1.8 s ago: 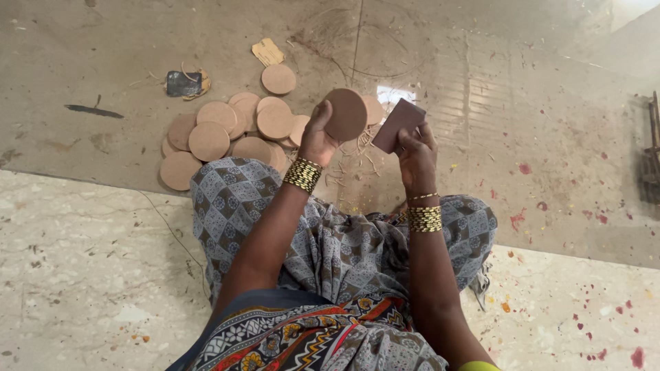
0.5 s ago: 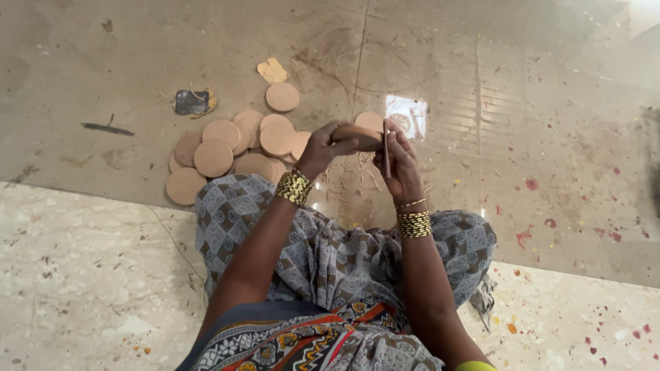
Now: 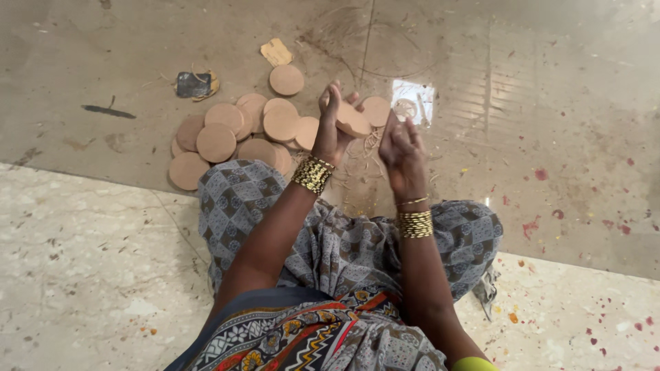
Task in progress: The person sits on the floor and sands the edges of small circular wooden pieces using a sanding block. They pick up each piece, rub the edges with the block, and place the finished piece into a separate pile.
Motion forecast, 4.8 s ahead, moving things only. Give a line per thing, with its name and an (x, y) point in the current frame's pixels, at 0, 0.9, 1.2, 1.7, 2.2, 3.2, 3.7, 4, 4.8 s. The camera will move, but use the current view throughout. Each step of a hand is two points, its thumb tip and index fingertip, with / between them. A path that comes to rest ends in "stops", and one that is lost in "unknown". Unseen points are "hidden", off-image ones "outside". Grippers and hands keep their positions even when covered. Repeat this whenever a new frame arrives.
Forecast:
dark maroon sanding block: (390, 134) (384, 143) (387, 134) (385, 128) (374, 148) (346, 116) (384, 112) (372, 124) (368, 148)
darker round wooden disc: (352, 120) (354, 111) (358, 112) (363, 129) (325, 129) (257, 130) stops
round wooden disc: (375, 111) (375, 111) (375, 111) (375, 111) (375, 111) (375, 111) (375, 111) (375, 111) (360, 122)
left hand: (329, 92)/(334, 84) (342, 95)/(349, 77) (360, 98)/(362, 83) (370, 136)/(372, 123) (365, 140)/(344, 132) (338, 118)/(343, 119) (353, 106)/(354, 112) (350, 105)/(354, 118) (354, 116)/(355, 113)
right hand: (394, 131)/(403, 114) (379, 137)/(386, 126) (382, 129)/(391, 121) (385, 124)/(390, 115) (373, 143)/(372, 144) (343, 104)/(343, 108) (377, 100)/(384, 97) (364, 112)/(375, 104) (372, 147)/(365, 135)

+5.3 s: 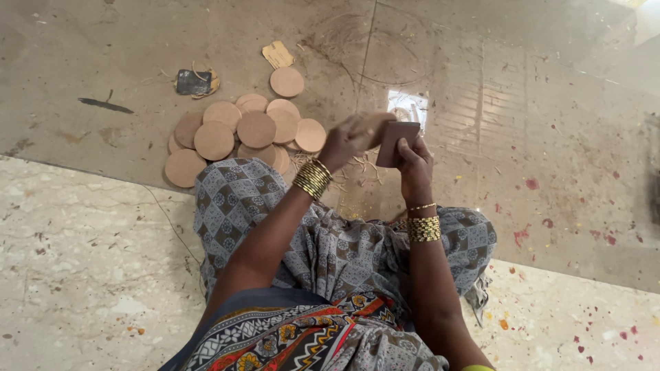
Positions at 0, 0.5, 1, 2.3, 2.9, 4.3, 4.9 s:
dark maroon sanding block: (397, 144) (395, 138) (407, 124) (402, 135) (380, 137) (360, 128) (360, 124)
round wooden disc: (371, 128) (373, 142) (359, 143) (370, 132) (377, 119) (388, 144) (399, 128)
left hand: (370, 131)/(366, 111) (368, 132)/(385, 143) (350, 113)/(370, 133) (370, 121)/(365, 113) (375, 130)/(364, 116) (368, 127)/(366, 121) (367, 122)/(366, 112)
right hand: (403, 141)/(400, 135) (400, 133)/(395, 122) (414, 124)/(411, 115) (399, 130)/(405, 118) (390, 138)/(384, 125) (400, 141)/(407, 120) (409, 132)/(418, 111)

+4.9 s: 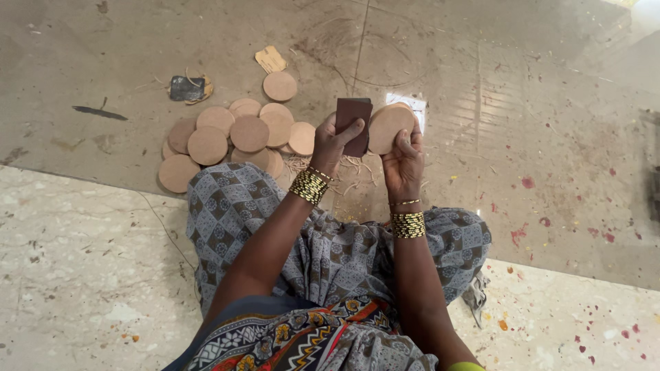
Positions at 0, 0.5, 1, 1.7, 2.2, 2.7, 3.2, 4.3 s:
dark maroon sanding block: (353, 126) (350, 122) (352, 117) (351, 119) (341, 116) (350, 121) (353, 126) (354, 128)
left hand: (359, 124)/(358, 114) (354, 117)/(357, 110) (356, 113)/(359, 111) (358, 113)/(362, 109) (349, 110)/(351, 105) (360, 117)/(357, 105) (361, 119)/(364, 114) (363, 124)/(365, 114)
right hand: (402, 133)/(411, 112) (407, 133)/(412, 122) (398, 136)/(392, 124) (400, 136)/(383, 126) (391, 137)/(392, 127) (389, 139)/(393, 126) (396, 142)/(398, 121) (407, 134)/(412, 118)

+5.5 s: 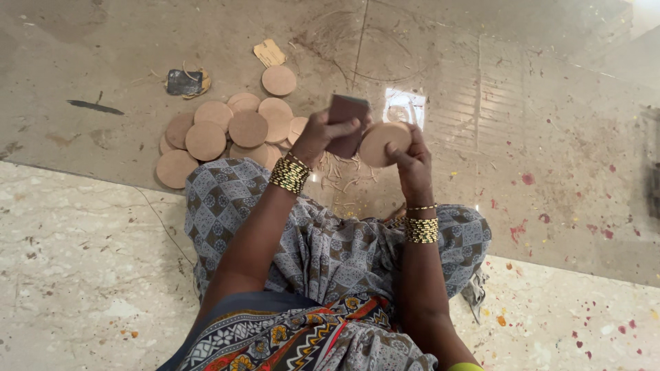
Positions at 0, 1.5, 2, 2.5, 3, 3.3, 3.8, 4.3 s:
dark maroon sanding block: (346, 126) (337, 117) (368, 135) (404, 136) (403, 143) (412, 134) (410, 139) (397, 147)
round wooden disc: (385, 144) (385, 138) (371, 149) (369, 134) (367, 135) (368, 129) (366, 142) (365, 133)
left hand: (356, 125)/(361, 115) (343, 109)/(354, 107) (371, 137)/(365, 129) (365, 138)/(363, 122) (362, 140)/(357, 132) (363, 134)/(359, 124) (369, 145)/(367, 140) (365, 143)/(375, 136)
right hand: (391, 144)/(396, 122) (402, 139)/(406, 122) (375, 136)/(382, 123) (409, 130)/(409, 132) (404, 136)/(405, 134) (415, 132)/(416, 125) (405, 133)/(415, 122) (401, 137)/(412, 125)

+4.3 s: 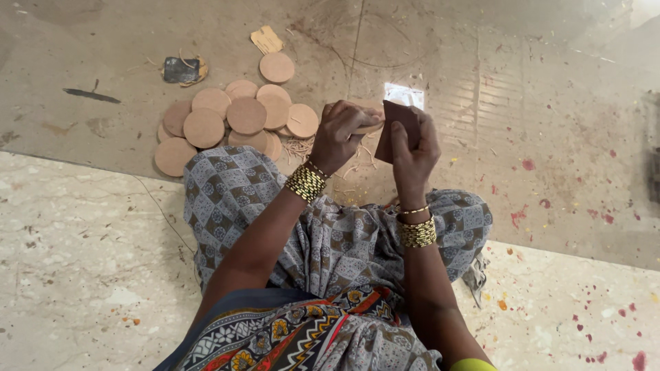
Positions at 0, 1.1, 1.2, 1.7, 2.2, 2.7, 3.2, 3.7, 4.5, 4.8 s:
dark maroon sanding block: (397, 131) (401, 113) (391, 119) (407, 104) (409, 111) (387, 126) (376, 122) (366, 134) (398, 111) (413, 116)
round wooden disc: (364, 116) (358, 116) (353, 108) (361, 110) (365, 106) (356, 92) (354, 96) (352, 101) (377, 118) (365, 121)
left hand: (364, 127)/(375, 119) (357, 109)/(351, 99) (341, 101)/(338, 91) (361, 110)/(354, 100) (367, 108)/(359, 98) (346, 91)/(349, 83) (338, 92)/(346, 87) (337, 93)/(348, 89) (375, 126)/(378, 112) (362, 113)/(362, 110)
right hand: (401, 121)/(412, 108) (402, 106)/(396, 104) (396, 113)/(388, 111) (408, 99)/(406, 94) (410, 102)/(409, 98) (389, 116)/(387, 108) (377, 124)/(378, 118) (369, 136)/(358, 132) (399, 122)/(402, 106) (413, 115)/(420, 105)

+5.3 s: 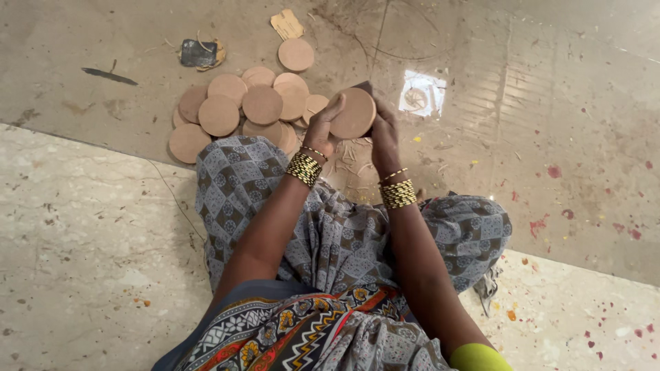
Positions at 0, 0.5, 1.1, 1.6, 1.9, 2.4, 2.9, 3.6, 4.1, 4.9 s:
dark maroon sanding block: (367, 98) (328, 106) (288, 114) (304, 114) (337, 127) (381, 123) (400, 127) (398, 129) (409, 127) (387, 133)
round wooden disc: (351, 113) (317, 114) (276, 101) (276, 58) stops
round wooden disc: (316, 110) (316, 110) (316, 110) (327, 123) (359, 119) (365, 109) (381, 131) (384, 121) (387, 124) (369, 118)
left hand: (342, 95)/(348, 93) (319, 100)/(313, 98) (262, 101)/(272, 98) (295, 102)/(287, 94) (330, 109)/(335, 108) (362, 107)/(361, 100) (372, 134)/(376, 126) (384, 125)/(381, 117) (388, 125)/(387, 118) (359, 106)/(354, 99)
right hand: (372, 105)/(363, 93) (319, 113)/(325, 107) (309, 114)/(315, 102) (322, 111)/(329, 109) (375, 109)/(371, 112) (381, 122)/(384, 118) (403, 116)/(391, 116) (408, 120)/(395, 119) (410, 114)/(402, 112) (395, 122)/(387, 117)

